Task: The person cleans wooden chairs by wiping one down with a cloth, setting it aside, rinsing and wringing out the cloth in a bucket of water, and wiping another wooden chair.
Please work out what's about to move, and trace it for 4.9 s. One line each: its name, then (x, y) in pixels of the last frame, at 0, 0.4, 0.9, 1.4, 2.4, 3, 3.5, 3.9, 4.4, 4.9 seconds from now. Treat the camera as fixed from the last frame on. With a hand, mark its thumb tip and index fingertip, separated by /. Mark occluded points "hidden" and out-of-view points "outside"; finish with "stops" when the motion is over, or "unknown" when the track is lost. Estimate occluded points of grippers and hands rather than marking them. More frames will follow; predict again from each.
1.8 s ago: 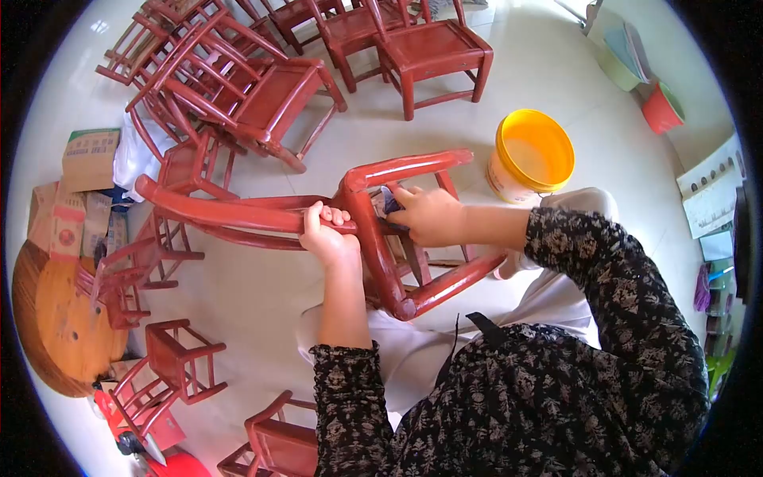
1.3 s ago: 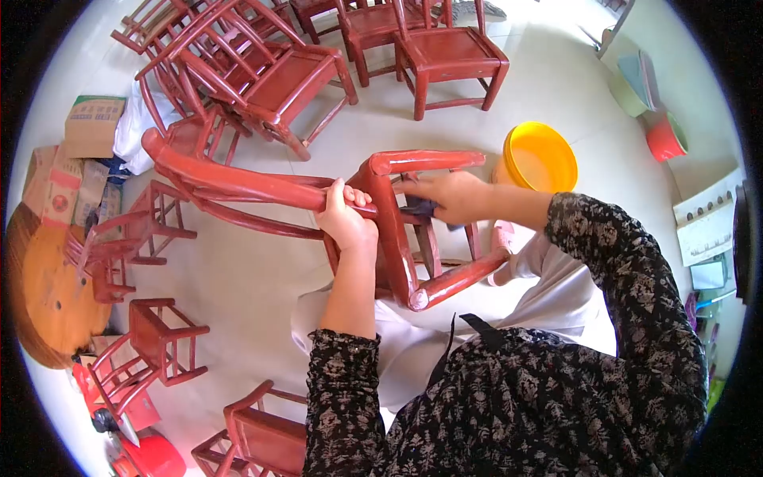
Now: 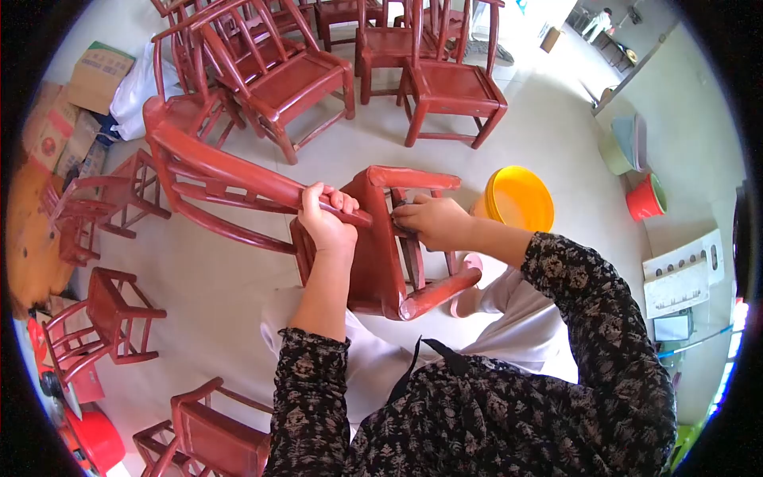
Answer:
red wooden chair: (364, 236) (365, 241) (363, 243) (366, 244) (359, 242) (354, 242) stops
blue cloth: (405, 227) (423, 234) (428, 238) (411, 242) (418, 235) (417, 232) (411, 233) (409, 231) (407, 281) (424, 287)
right hand: (420, 230)/(401, 222) (416, 228)/(413, 227) (419, 222)/(398, 216) (418, 239)/(401, 229) (418, 268)/(410, 257) (421, 261)/(408, 251) (428, 262)/(401, 247) (429, 261)/(406, 246) (405, 281)/(396, 273) (421, 276)/(399, 269)

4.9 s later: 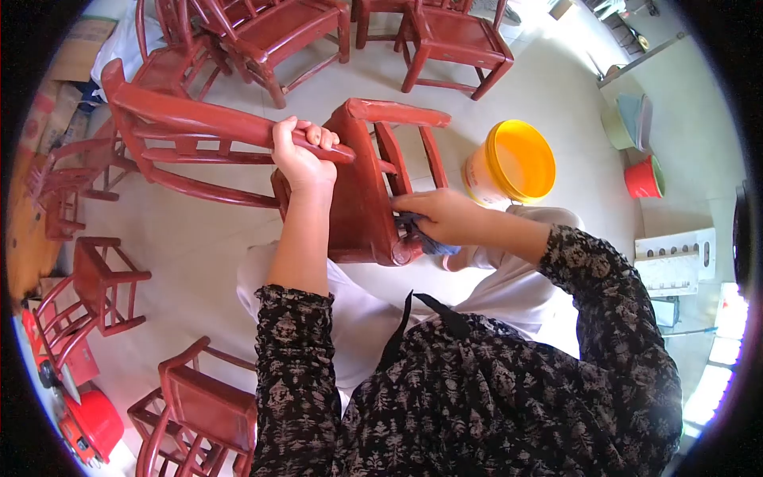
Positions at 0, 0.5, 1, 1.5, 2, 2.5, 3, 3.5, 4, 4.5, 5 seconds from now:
blue cloth: (424, 237) (447, 237) (432, 206) (420, 239) (397, 235) (380, 149) (392, 152) (412, 241) (427, 162) (440, 213) (434, 172)
right hand: (422, 225)/(397, 216) (450, 236)/(421, 225) (429, 204)/(419, 192) (430, 240)/(413, 231) (417, 245)/(400, 234) (395, 148)/(383, 127) (409, 166)/(394, 159) (434, 251)/(407, 231) (433, 167)/(420, 153) (441, 226)/(442, 206) (432, 171)/(442, 151)

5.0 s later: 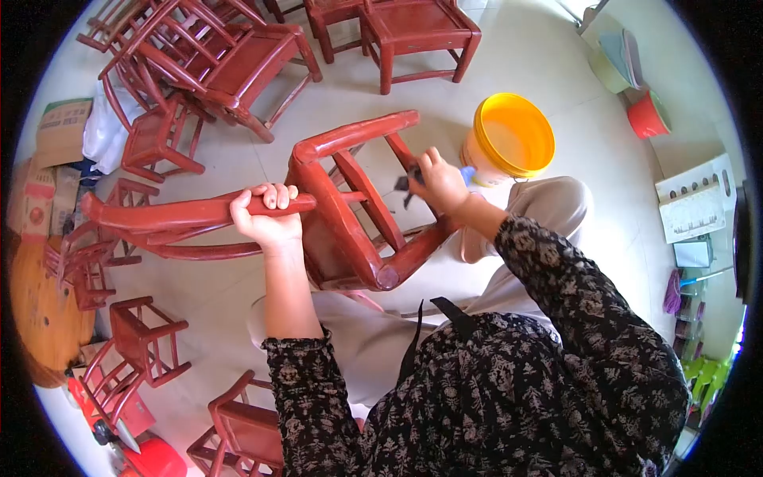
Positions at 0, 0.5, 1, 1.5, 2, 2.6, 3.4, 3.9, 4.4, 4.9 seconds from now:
red wooden chair: (317, 217) (314, 216) (312, 216) (312, 213) (315, 206) (329, 204) (330, 206) (346, 204) (318, 213) (324, 210)
blue cloth: (414, 182) (445, 154) (465, 159) (400, 184) (396, 141) (391, 137) (366, 122) (370, 134) (387, 214) (370, 259)
right hand: (411, 181)/(416, 159) (455, 135)/(441, 133) (456, 147)/(454, 147) (420, 215)/(413, 187) (395, 149)/(411, 133) (390, 140)/(381, 134) (375, 144)/(378, 139) (366, 156)/(368, 154) (400, 217)/(384, 211) (408, 296)/(390, 280)

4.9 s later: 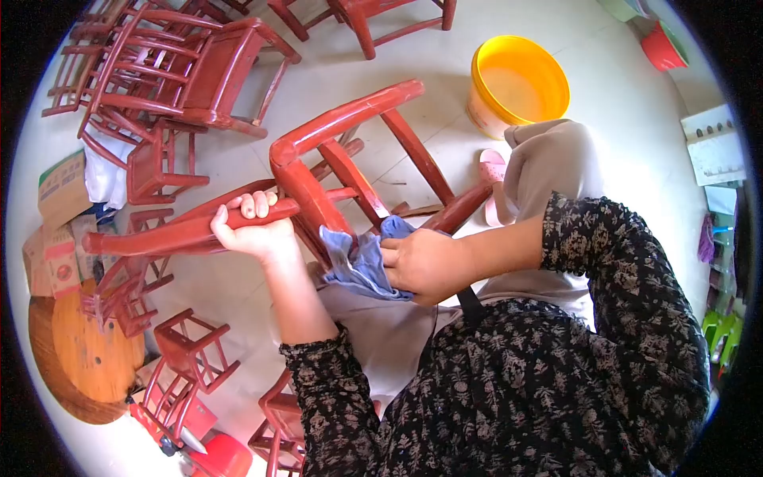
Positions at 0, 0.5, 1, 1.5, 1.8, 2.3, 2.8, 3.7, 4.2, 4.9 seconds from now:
red wooden chair: (306, 218) (300, 221) (299, 220) (301, 221) (301, 223) (300, 223) (297, 223) stops
blue cloth: (366, 259) (420, 195) (421, 213) (407, 226) (415, 210) (396, 230) (432, 138) (436, 178) (419, 192) (400, 201)
left hand: (220, 207)/(237, 208) (217, 215)/(232, 215) (216, 210)/(233, 211) (218, 211)/(234, 211) (218, 214)/(234, 215) (217, 212)/(233, 212) (216, 216)/(231, 216) (214, 221)/(227, 223) stops
right hand: (412, 291)/(390, 277) (442, 224)/(438, 214) (442, 229)/(434, 221) (428, 242)/(423, 233) (408, 192)/(401, 195) (412, 246)/(396, 240) (451, 141)/(428, 124) (436, 203)/(429, 188) (408, 197)/(412, 175) (383, 222)/(385, 193)

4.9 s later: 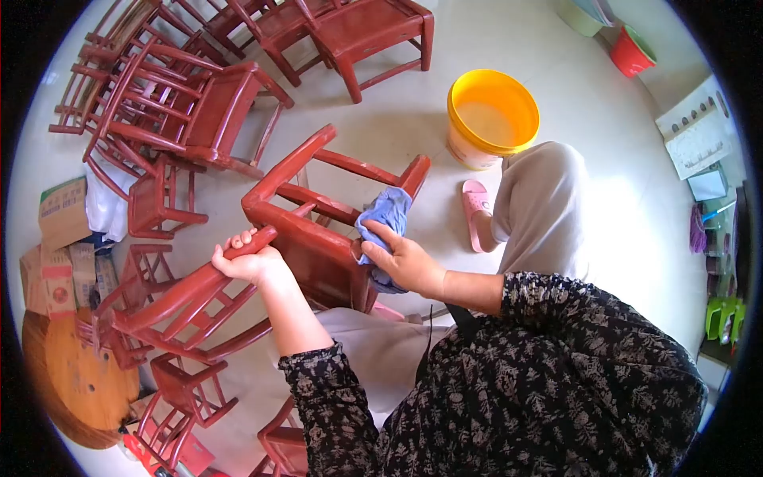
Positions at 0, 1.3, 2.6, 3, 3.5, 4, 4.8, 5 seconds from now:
red wooden chair: (292, 255) (298, 249) (292, 247) (292, 246) (289, 246) (291, 244) (293, 250) (276, 240)
blue cloth: (384, 227) (410, 229) (363, 205) (285, 180) (322, 163) (243, 195) (302, 171) (302, 160)
left hand: (216, 244)/(231, 248) (230, 219)/(239, 230) (228, 228)/(237, 242) (230, 238)/(238, 249) (232, 245)/(237, 247) (231, 235)/(237, 240) (215, 214)/(245, 185) (199, 251)/(190, 256)
right hand: (369, 245)/(371, 221) (399, 189)/(394, 196) (354, 228)/(357, 215) (286, 213)/(268, 186) (285, 147)/(299, 148) (238, 189)/(251, 189) (261, 216)/(248, 186) (274, 192)/(261, 167)

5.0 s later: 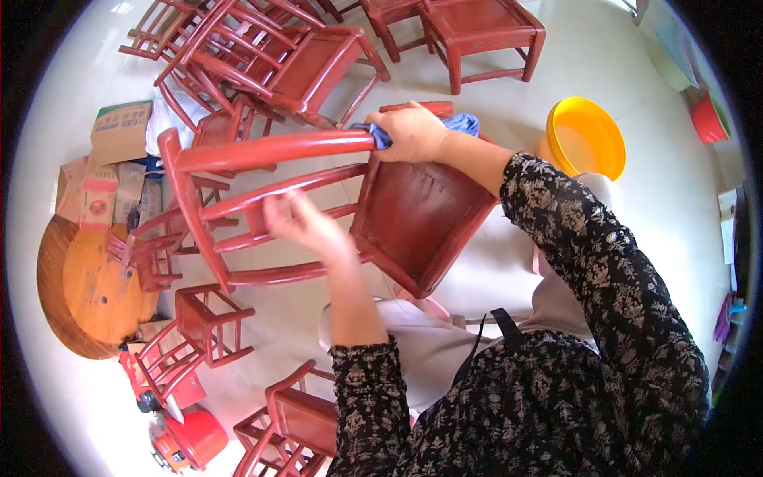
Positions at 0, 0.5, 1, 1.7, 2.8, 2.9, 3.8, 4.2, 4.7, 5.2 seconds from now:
red wooden chair: (370, 203) (375, 187) (393, 162) (364, 162) (352, 169) (352, 166) (347, 175) (346, 176) (349, 166) (345, 164)
blue cloth: (417, 131) (425, 104) (469, 88) (431, 177) (410, 180) (419, 178) (397, 186) (423, 197) (421, 181) (431, 177)
left hand: (290, 191)/(273, 195) (248, 244)/(252, 243) (296, 236)/(290, 224) (305, 204)/(295, 199) (289, 214)/(284, 208) stops
right hand: (381, 154)/(372, 127) (392, 126)/(401, 101) (443, 66)/(445, 64) (420, 217)/(418, 216) (385, 218)/(388, 214) (398, 216)/(400, 213) (392, 181)/(397, 189) (428, 166)/(424, 156) (396, 215)/(388, 213) (405, 216)/(406, 209)

